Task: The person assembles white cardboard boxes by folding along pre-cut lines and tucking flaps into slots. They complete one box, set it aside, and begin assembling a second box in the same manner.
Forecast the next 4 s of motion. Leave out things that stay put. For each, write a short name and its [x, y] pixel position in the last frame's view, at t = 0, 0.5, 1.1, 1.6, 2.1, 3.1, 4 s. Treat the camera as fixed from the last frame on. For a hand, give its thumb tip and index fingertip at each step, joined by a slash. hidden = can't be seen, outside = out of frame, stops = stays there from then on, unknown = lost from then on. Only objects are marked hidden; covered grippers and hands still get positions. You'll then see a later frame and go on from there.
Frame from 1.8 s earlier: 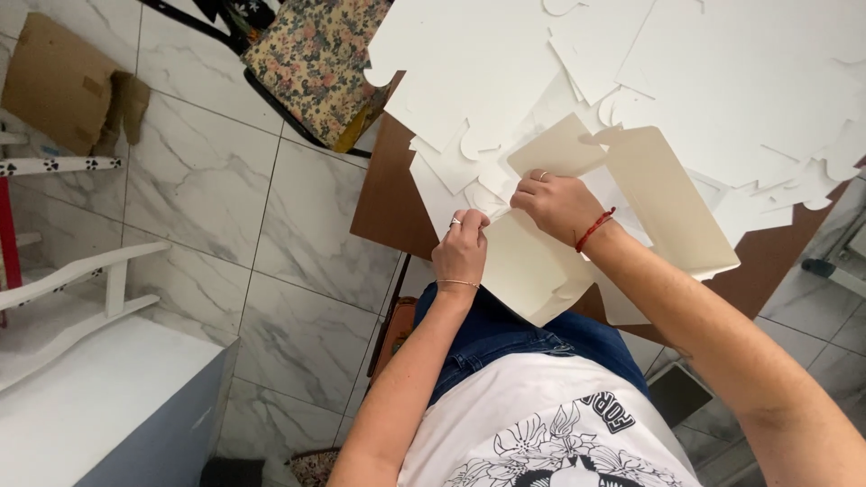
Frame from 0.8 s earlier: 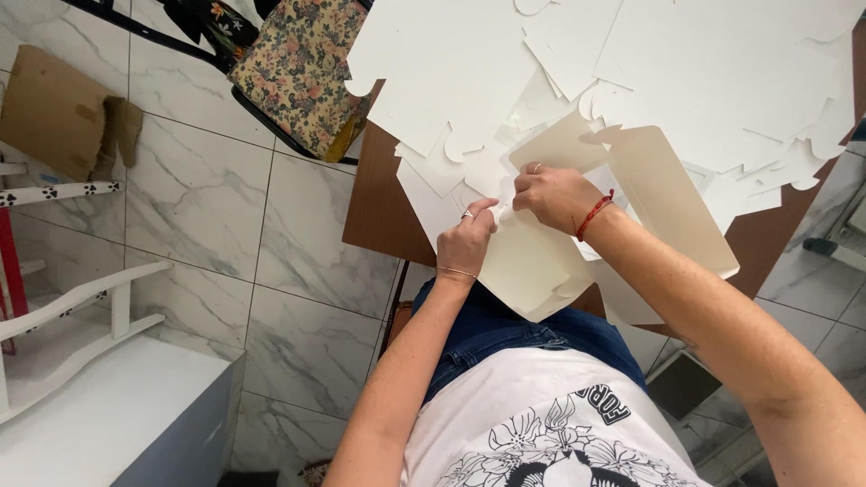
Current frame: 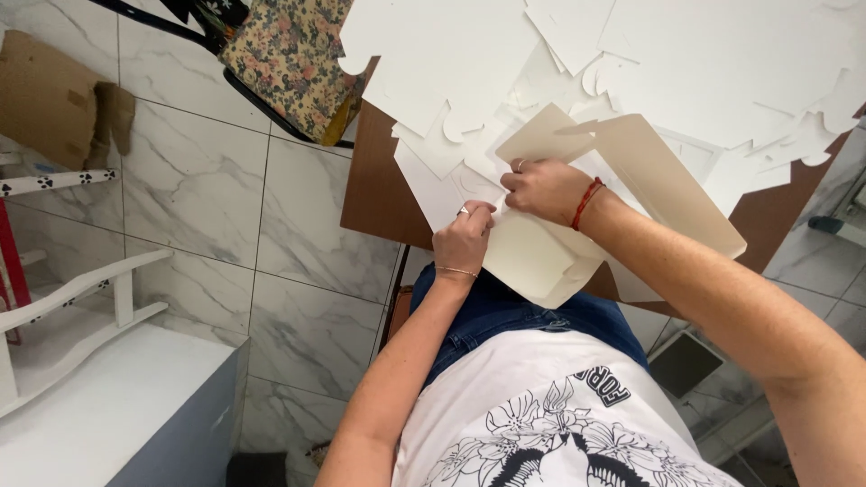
white cardboard window box: [598, 210] [607, 201] [607, 198] [598, 212] [596, 210] [637, 223] [668, 238]
left hand: [485, 215]/[487, 226] [483, 205]/[485, 193] [482, 228]/[480, 214] [495, 214]/[495, 211] [510, 199]/[496, 176] [542, 194]/[588, 174] [642, 202]/[649, 227]
right hand: [517, 198]/[528, 203] [536, 177]/[534, 181] [533, 180]/[529, 187] [519, 190]/[520, 192] [514, 187]/[507, 191] [666, 125]/[650, 84] [704, 208]/[695, 203]

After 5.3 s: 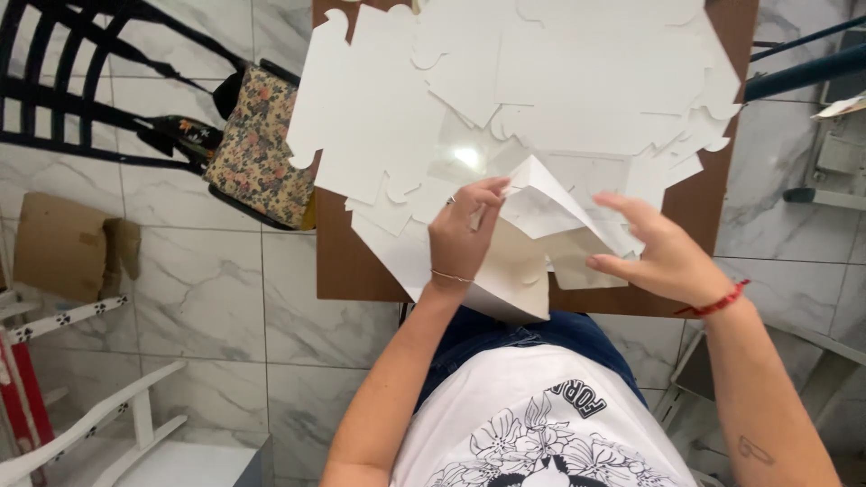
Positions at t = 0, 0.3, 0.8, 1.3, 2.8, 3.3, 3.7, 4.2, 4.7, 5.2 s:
white cardboard window box: [544, 241] [529, 219] [519, 190] [508, 191] [496, 241] [493, 254] [499, 254] [500, 260] [485, 260] [492, 260]
left hand: [499, 196]/[493, 205] [590, 256]/[558, 248] [546, 248]/[543, 242] [559, 234]/[554, 230] [557, 214]/[550, 225] [540, 226]/[523, 227] [547, 221]/[542, 224] [546, 227]/[541, 230] [527, 235]/[527, 233] [542, 233]/[539, 234]
right hand: [592, 264]/[594, 198] [602, 224]/[604, 199] [592, 233]/[589, 232] [590, 215]/[573, 225] [563, 236]/[571, 244] [564, 238]/[567, 241] [564, 233]/[561, 232] [569, 237]/[568, 239] [547, 245]/[555, 245] [558, 243]/[559, 243]

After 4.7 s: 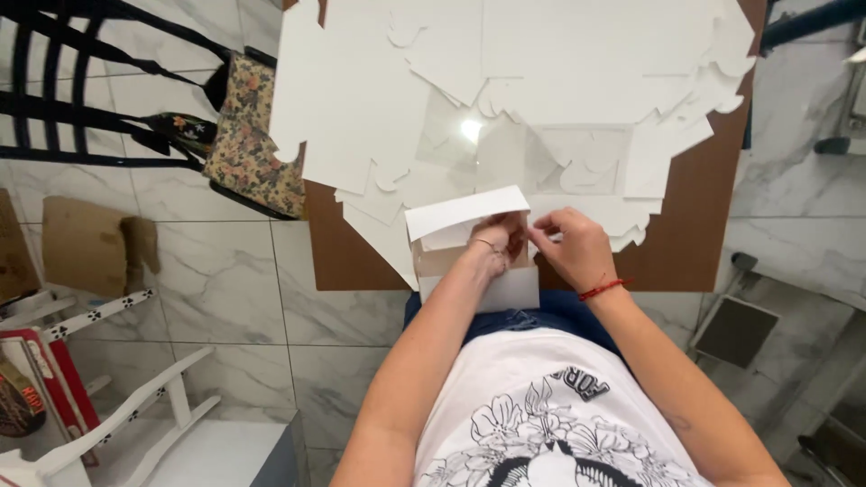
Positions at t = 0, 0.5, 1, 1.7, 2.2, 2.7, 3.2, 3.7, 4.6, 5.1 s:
white cardboard window box: [472, 246] [478, 247] [477, 248] [486, 240] [478, 242] [478, 257] [475, 254] [480, 276] [504, 249] [516, 237]
left hand: [517, 216]/[518, 214] [530, 215]/[529, 215] [527, 215]/[518, 218] [511, 281]/[503, 262] [430, 239]/[396, 193] [409, 267]/[414, 193] [398, 266]/[414, 193] [423, 314]/[426, 251] [453, 291]/[434, 213] [466, 290]/[429, 207]
right hand: [531, 229]/[539, 229] [543, 227]/[544, 227] [537, 235]/[540, 236] [542, 237]/[558, 198] [531, 222]/[526, 168] [554, 262]/[544, 189] [541, 254]/[528, 182] [554, 294]/[514, 237] [558, 293]/[548, 198] [569, 263]/[596, 184]

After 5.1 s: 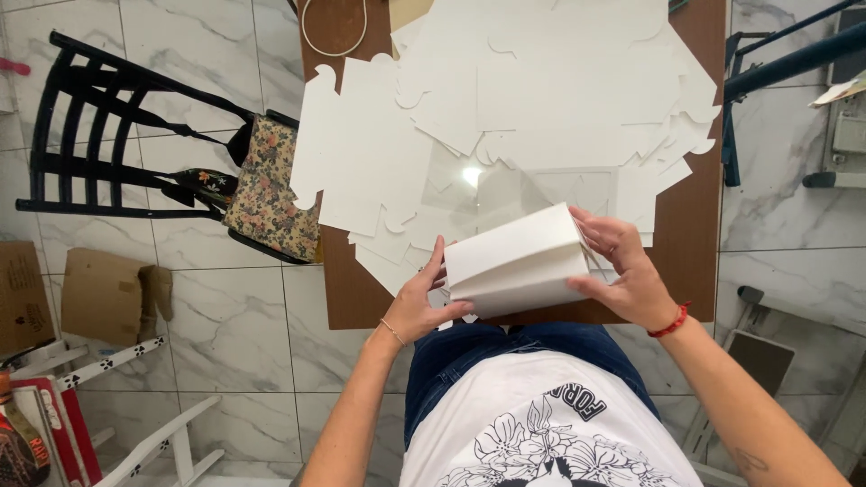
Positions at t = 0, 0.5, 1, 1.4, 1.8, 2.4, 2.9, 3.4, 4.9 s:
white cardboard window box: [517, 262] [517, 257] [518, 256] [524, 256] [533, 258] [527, 229] [527, 234] [521, 219] [516, 185]
left hand: [474, 313]/[439, 239] [483, 255]/[446, 229] [492, 248]/[468, 239] [495, 253]/[478, 238] [504, 295]/[491, 240] [481, 268]/[502, 259] [478, 270]/[477, 227] [493, 240]/[464, 207] [550, 206]/[534, 141]
right hand: [566, 284]/[584, 213] [560, 244]/[573, 224] [561, 238]/[564, 218] [564, 232]/[562, 215] [556, 251]/[587, 185] [570, 257]/[563, 242] [564, 256]/[590, 225] [558, 232]/[568, 220] [549, 187]/[559, 182]

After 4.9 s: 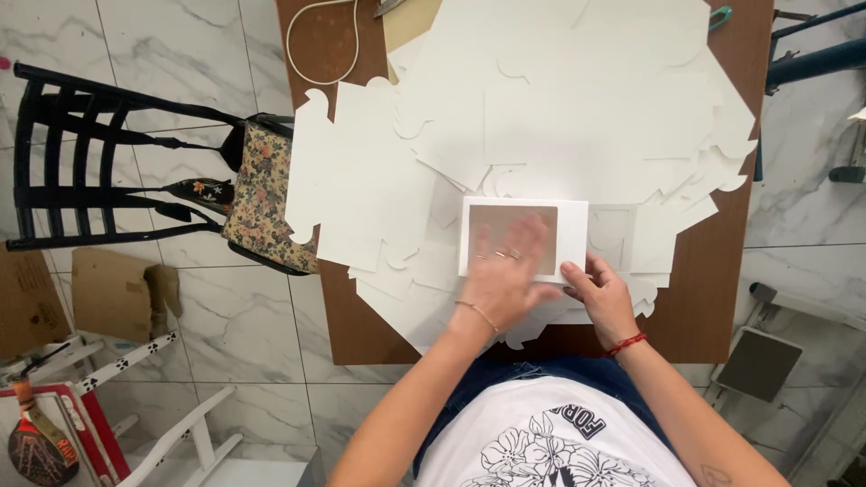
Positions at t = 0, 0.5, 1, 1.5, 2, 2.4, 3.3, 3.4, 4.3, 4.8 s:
white cardboard window box: [525, 241] [676, 11] outside outside hidden hidden hidden hidden hidden hidden
white cardboard window box blank: [562, 160] [562, 160] [562, 160] [562, 160] [574, 182] [600, 206] [608, 205] [613, 208] [548, 207] [549, 206]
clear plastic sheet: [513, 240] [513, 240] [495, 248] [515, 241] [517, 243] [382, 270] [401, 272] stops
left hand: [564, 298]/[546, 226] [417, 238]/[424, 223] [472, 284]/[473, 267] [482, 275]/[466, 251] [493, 265]/[484, 258] [359, 295]/[349, 291] [541, 305]/[531, 296] [537, 307]/[529, 296] [471, 311]/[456, 277] [545, 325]/[524, 282]
right hand: [561, 264]/[573, 249] [718, 69]/[714, 71] outside [667, 270]/[685, 252] [667, 281]/[684, 275] [701, 312]/[709, 294] [683, 311]/[708, 277] [704, 308]/[734, 272] [631, 314]/[644, 289] [544, 324]/[578, 285]

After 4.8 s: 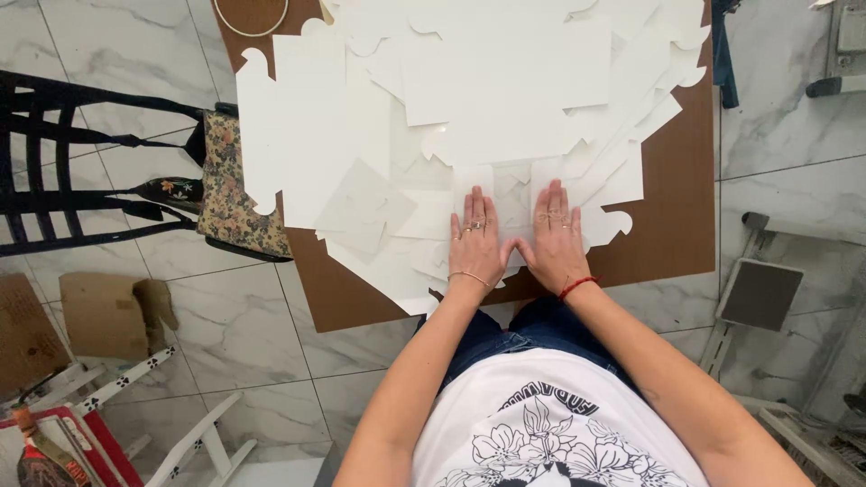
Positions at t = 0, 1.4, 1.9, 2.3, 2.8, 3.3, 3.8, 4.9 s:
white cardboard window box blank: [507, 122] [504, 126] [505, 127] [504, 122] [504, 121] [490, 120] [469, 118] [496, 143]
left hand: [516, 242]/[488, 199] [478, 287]/[482, 218] [478, 271]/[477, 239] [460, 212]/[467, 195] [466, 244]/[427, 213] [480, 242]/[475, 217] [476, 241]/[485, 236] [435, 198]/[416, 193]
right hand: [515, 240]/[541, 190] [584, 227]/[562, 208] [531, 273]/[523, 232] [537, 203]/[536, 172] [566, 244]/[586, 214] [546, 234]/[584, 192] [544, 223]/[593, 172] [573, 186]/[588, 169]

